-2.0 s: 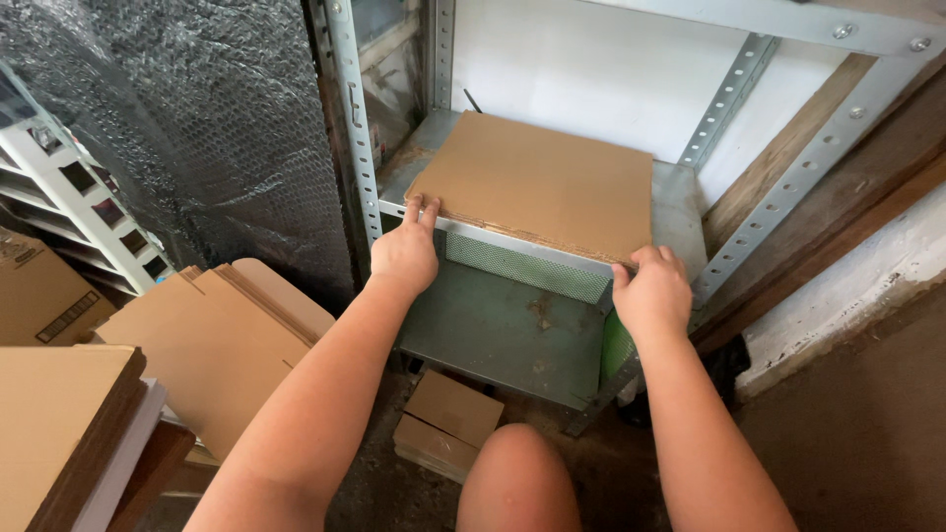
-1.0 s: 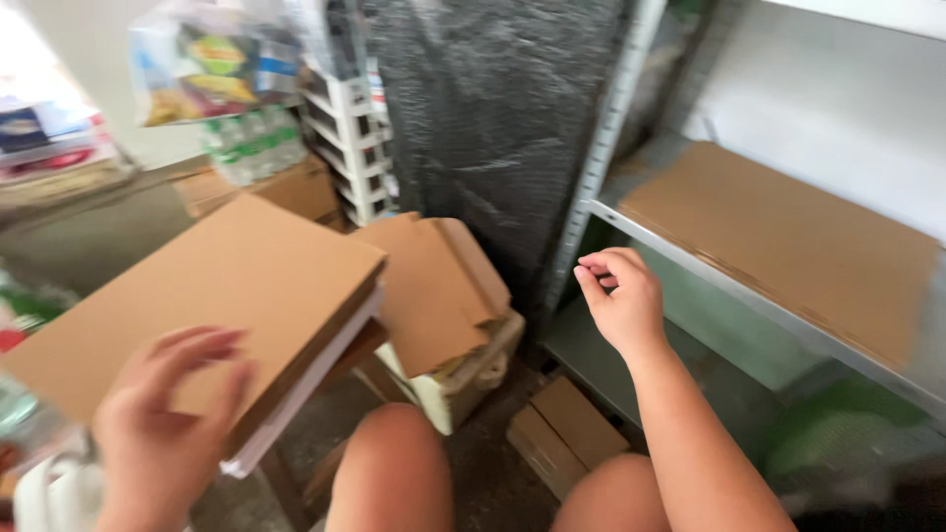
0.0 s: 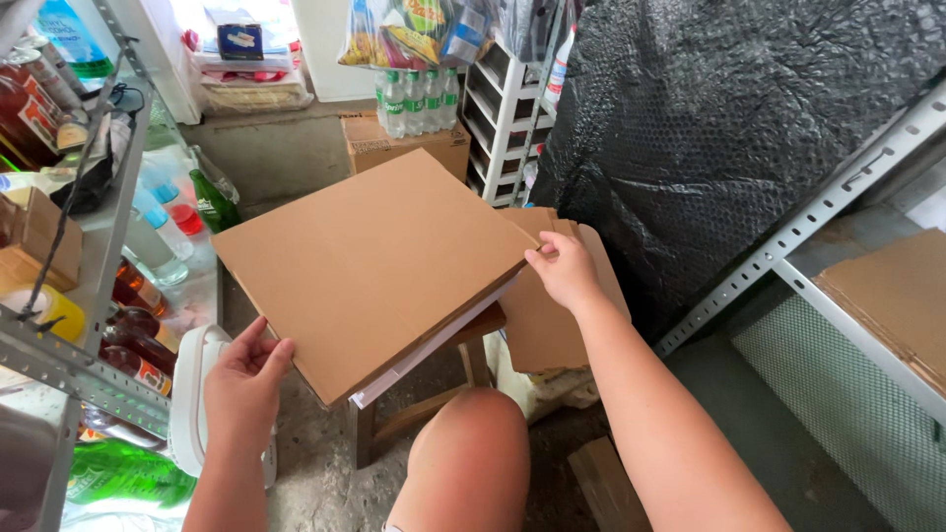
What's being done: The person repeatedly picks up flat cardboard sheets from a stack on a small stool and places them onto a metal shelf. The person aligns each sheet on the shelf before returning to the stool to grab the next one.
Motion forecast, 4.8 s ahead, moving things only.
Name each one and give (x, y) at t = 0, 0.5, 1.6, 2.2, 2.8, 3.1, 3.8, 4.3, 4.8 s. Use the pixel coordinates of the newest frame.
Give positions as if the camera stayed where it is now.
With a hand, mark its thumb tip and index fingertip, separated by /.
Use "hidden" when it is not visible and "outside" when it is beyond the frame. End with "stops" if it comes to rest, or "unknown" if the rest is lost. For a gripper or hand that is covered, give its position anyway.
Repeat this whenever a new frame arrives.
left hand: (286, 342)/(264, 318) (283, 338)/(266, 315) (281, 327)/(260, 287) (293, 331)/(266, 291) (294, 331)/(264, 292) (293, 331)/(264, 291) (290, 330)/(268, 291) (290, 330)/(267, 290) (256, 348)/(228, 306)
right hand: (530, 252)/(541, 235) (528, 249)/(531, 243) (497, 273)/(508, 256) (496, 270)/(508, 257) (495, 270)/(509, 258) (495, 270)/(508, 259) (499, 270)/(507, 261) (499, 272)/(508, 261) (519, 272)/(521, 249)

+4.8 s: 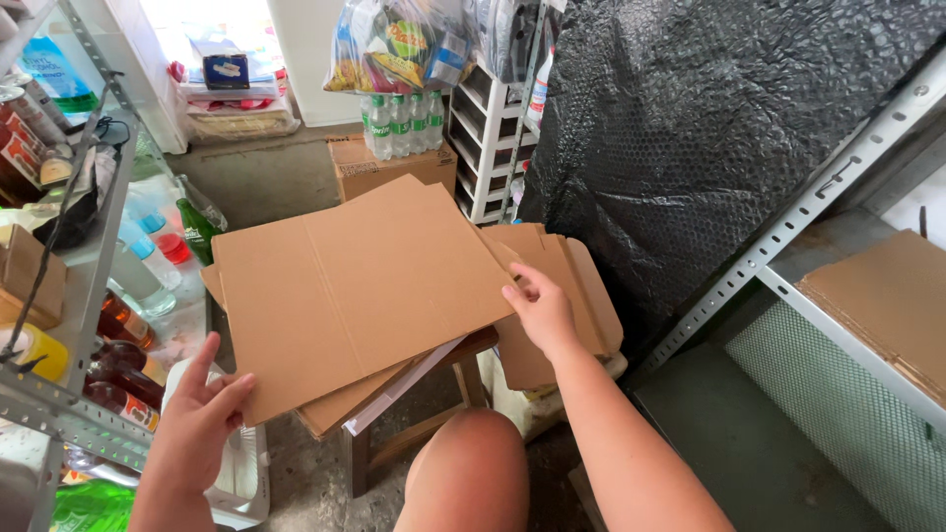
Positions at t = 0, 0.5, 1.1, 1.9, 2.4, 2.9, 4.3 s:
flat brown cardboard sheet: (361, 294) (361, 294) (399, 284) (645, 363) (874, 415) outside outside
left hand: (245, 379)/(217, 337) (249, 386)/(239, 347) (262, 379)/(256, 329) (480, 394)/(488, 341) (662, 401)/(667, 341) (791, 338)/(781, 318) (817, 292)/(828, 285)
right hand: (508, 290)/(510, 267) (506, 295)/(515, 283) (563, 311)/(567, 294) (857, 531)/(863, 503) outside outside outside

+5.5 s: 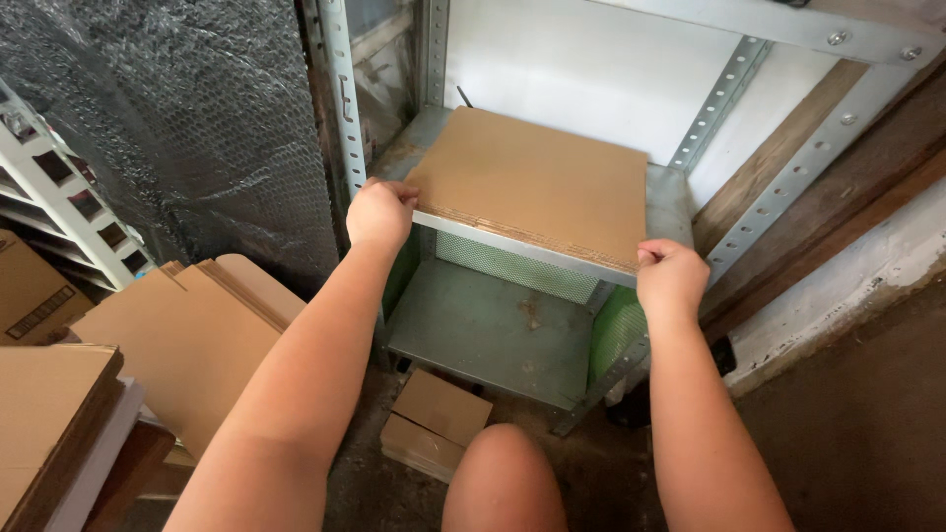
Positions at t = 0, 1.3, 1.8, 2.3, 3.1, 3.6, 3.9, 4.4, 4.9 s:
flat brown cardboard sheet: (535, 180) (532, 180) (532, 180) (533, 180) (535, 181) (343, 241) stops
left hand: (412, 202)/(414, 197) (402, 233)/(417, 197) (402, 235)/(416, 198) (403, 236)/(414, 197) (403, 251)/(414, 197) (431, 366)/(431, 324) (261, 518)/(266, 462) outside outside
right hand: (643, 255)/(641, 249) (628, 267)/(626, 261) (628, 267)/(629, 262) (625, 269)/(628, 264) (619, 278)/(627, 264) (563, 285)/(580, 261) (467, 304)/(463, 298) (246, 338)/(243, 338) (97, 373)/(104, 339)

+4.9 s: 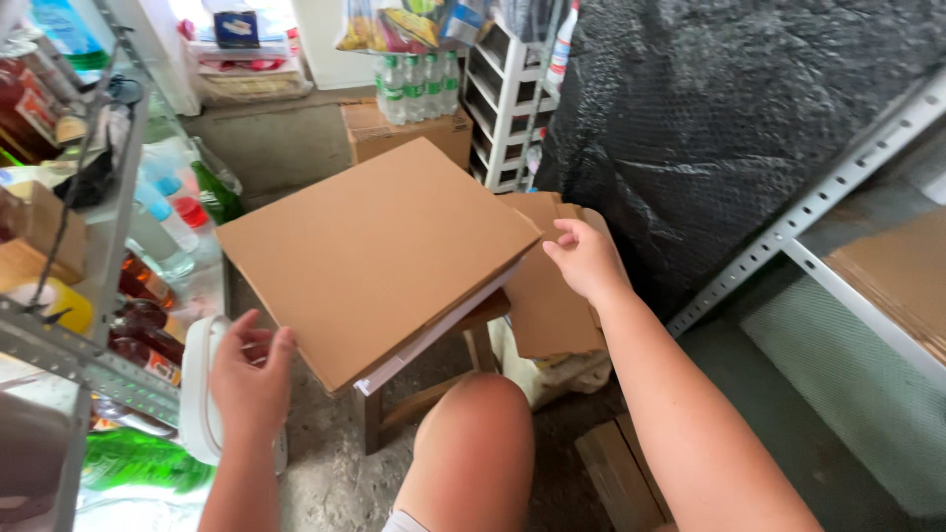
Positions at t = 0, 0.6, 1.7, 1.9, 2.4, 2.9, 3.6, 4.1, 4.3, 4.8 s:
left hand: (285, 333)/(258, 315) (287, 333)/(272, 318) (286, 312)/(235, 271) (285, 316)/(262, 278) (284, 307)/(262, 287) (292, 306)/(269, 284) stops
right hand: (549, 243)/(556, 225) (533, 236)/(536, 229) (514, 253)/(519, 233) (514, 254)/(512, 239) (505, 250)/(513, 241) stops

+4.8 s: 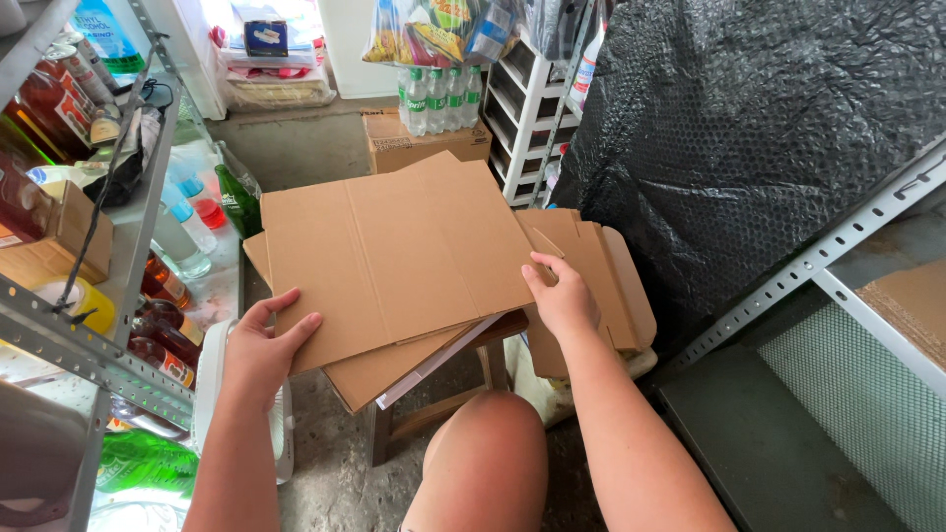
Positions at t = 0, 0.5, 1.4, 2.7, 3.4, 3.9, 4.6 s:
flat brown cardboard sheet: (396, 259) (399, 260) (401, 261) (629, 297) outside outside outside
left hand: (317, 320)/(295, 294) (298, 326)/(289, 293) (295, 329)/(271, 301) (472, 326)/(462, 287) (734, 403)/(719, 321) (886, 340)/(877, 322) (914, 272)/(914, 261)
right hand: (525, 269)/(533, 258) (541, 276)/(535, 256) (540, 275)/(546, 280) (840, 422)/(825, 393) outside outside outside

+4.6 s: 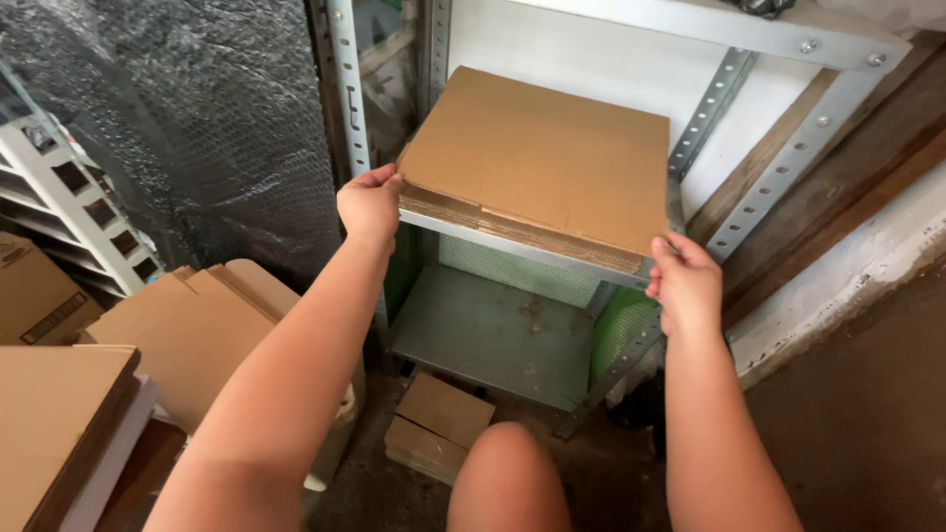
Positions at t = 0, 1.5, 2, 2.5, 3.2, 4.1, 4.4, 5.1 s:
flat brown cardboard sheet: (544, 157) (536, 179) stops
left hand: (398, 177)/(394, 168) (411, 194)/(402, 181) (421, 204)/(413, 187) (455, 251)/(462, 211) (459, 243)/(456, 219) (450, 244)/(457, 219) (449, 247)/(458, 219) (447, 260)/(460, 217)
right hand: (659, 238)/(670, 234) (634, 246)/(644, 244) (631, 235)/(639, 232) (568, 258)/(575, 239) (558, 241)/(577, 243) (568, 241)/(578, 245) stops

